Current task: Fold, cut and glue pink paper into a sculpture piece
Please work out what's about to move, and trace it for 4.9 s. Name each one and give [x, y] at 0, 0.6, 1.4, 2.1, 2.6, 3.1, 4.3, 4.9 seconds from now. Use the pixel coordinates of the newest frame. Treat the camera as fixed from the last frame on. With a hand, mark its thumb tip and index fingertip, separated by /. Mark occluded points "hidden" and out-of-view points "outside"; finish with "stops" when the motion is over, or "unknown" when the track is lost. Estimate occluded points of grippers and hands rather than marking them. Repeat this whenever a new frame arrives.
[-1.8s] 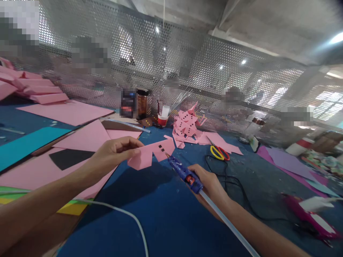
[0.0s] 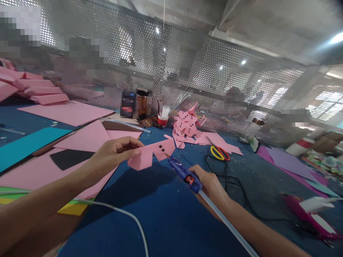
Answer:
pink paper cutout with black squares: [152, 152] [152, 152] [152, 151] [149, 147] [135, 130] [140, 135] [135, 133] [136, 134]
blue hot glue gun: [186, 176] [187, 175] [189, 173] [188, 175] [185, 158] [178, 164] [174, 154] [173, 154]
left hand: [142, 150]/[143, 149] [142, 150]/[143, 150] [142, 150]/[142, 149] [140, 148]/[141, 146] [127, 133]/[129, 130] [128, 140]/[129, 136] [126, 134]/[128, 133] [127, 134]/[128, 133]
right hand: [192, 184]/[188, 178] [194, 184]/[189, 178] [190, 181]/[189, 176] [186, 180]/[184, 174] [179, 167]/[180, 167] [175, 172]/[178, 172] [170, 162]/[172, 165] [170, 162]/[173, 166]

